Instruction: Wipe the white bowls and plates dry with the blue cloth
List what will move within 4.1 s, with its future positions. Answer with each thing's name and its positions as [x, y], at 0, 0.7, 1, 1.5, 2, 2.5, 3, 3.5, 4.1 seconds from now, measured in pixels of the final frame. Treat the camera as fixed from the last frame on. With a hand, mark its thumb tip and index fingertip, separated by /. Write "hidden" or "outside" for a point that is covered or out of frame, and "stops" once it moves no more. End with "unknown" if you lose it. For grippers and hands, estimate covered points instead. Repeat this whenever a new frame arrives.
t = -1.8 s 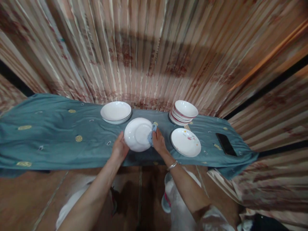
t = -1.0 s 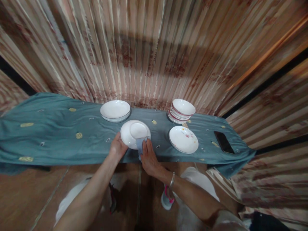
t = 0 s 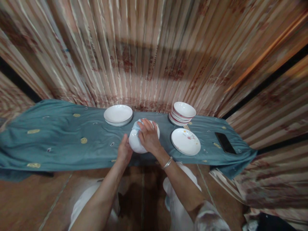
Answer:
white plate: [144, 137] [139, 137] stops
blue cloth: [137, 126] [149, 135] [148, 142] [141, 148] [132, 143] [145, 131] [147, 140] [141, 150] [130, 145]
left hand: [128, 132]/[136, 131] [125, 137]/[129, 133] [124, 137]/[128, 133] [124, 137]/[128, 133] [126, 136]/[131, 132] [127, 135]/[130, 129] [125, 137]/[128, 130] [123, 137]/[128, 132] [121, 137]/[129, 132]
right hand: [139, 131]/[137, 123] [150, 136]/[152, 129] [147, 146]/[151, 137] [145, 156]/[144, 143] [139, 149]/[133, 140] [147, 133]/[148, 125] [146, 146]/[151, 136] [144, 157]/[143, 144] [135, 151]/[129, 143]

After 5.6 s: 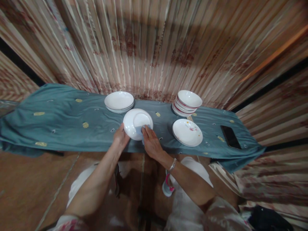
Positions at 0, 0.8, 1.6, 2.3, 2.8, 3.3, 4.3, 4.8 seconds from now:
white plate: [138, 124] [142, 123] [138, 124] [140, 123] [147, 123] [140, 124] [136, 125] [136, 125]
blue cloth: [143, 132] [142, 121] [145, 130] [143, 128] [141, 112] [141, 119] [143, 132] [128, 129]
left hand: [124, 123]/[128, 119] [129, 119]/[133, 121] [124, 124]/[128, 119] [127, 121]/[131, 120] [136, 120]/[136, 121] [126, 122]/[130, 119] [122, 124]/[127, 119] [123, 124]/[127, 120]
right hand: [147, 138]/[142, 128] [147, 124]/[142, 114] [149, 136]/[148, 125] [146, 131]/[143, 121] [143, 116]/[140, 108] unknown

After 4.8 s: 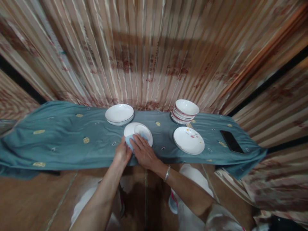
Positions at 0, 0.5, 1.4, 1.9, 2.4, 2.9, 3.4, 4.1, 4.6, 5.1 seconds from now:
white plate: [138, 136] [140, 135] [152, 131] [147, 138] stops
blue cloth: [130, 141] [137, 128] [163, 139] [166, 150] [151, 134] [151, 134] [142, 128] [131, 138] [140, 152] [155, 149]
left hand: [125, 137]/[129, 132] [135, 132]/[133, 133] [156, 144]/[162, 140] [151, 154]/[155, 148] [137, 143]/[132, 137] [136, 146]/[134, 138] [137, 147]/[136, 137] [132, 145]/[133, 140] [133, 144]/[135, 139] [137, 144]/[134, 138]
right hand: [134, 150]/[129, 141] [138, 131]/[137, 124] [162, 125]/[158, 133] [160, 139]/[162, 144] [148, 134]/[151, 129] [154, 138]/[150, 137] [146, 132]/[143, 126] [137, 143]/[131, 140] [143, 154]/[139, 152] [157, 149]/[153, 150]

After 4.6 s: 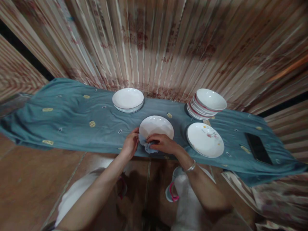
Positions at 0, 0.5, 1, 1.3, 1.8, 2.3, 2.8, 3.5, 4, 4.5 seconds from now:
blue cloth: [147, 144] [163, 144] [163, 126] [162, 123] [151, 120] [143, 126] [148, 139] [163, 133] [156, 121] [148, 125]
right hand: [150, 147]/[146, 144] [165, 144]/[161, 144] [168, 131]/[163, 128] [165, 125]/[161, 121] [155, 125]/[151, 117] [148, 129]/[141, 124] [149, 138]/[143, 140] [166, 131]/[165, 133] [158, 127]/[154, 121] [149, 131]/[143, 128]

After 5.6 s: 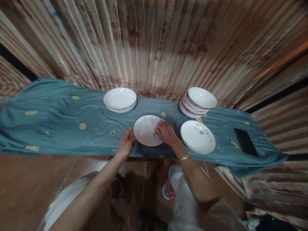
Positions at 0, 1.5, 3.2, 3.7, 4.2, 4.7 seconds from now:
blue cloth: [157, 132] [161, 130] [134, 132] [146, 144] [163, 135] [167, 126]
right hand: [156, 128]/[156, 130] [159, 132]/[160, 134] [135, 134]/[134, 135] [147, 147]/[145, 147] [165, 141]/[162, 143] [168, 131]/[163, 126]

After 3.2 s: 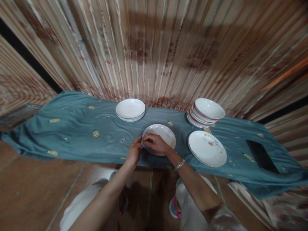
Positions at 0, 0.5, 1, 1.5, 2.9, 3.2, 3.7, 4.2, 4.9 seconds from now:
blue cloth: [143, 141] [155, 153] [171, 145] [175, 136] [147, 131] [144, 140] [157, 152] [166, 134] [157, 132]
right hand: [144, 143]/[143, 144] [155, 156]/[154, 156] [173, 151]/[170, 153] [176, 140]/[171, 136] [151, 136]/[143, 129] [150, 144]/[140, 138] [162, 153]/[154, 154] [169, 139]/[164, 139] [159, 139]/[152, 133]

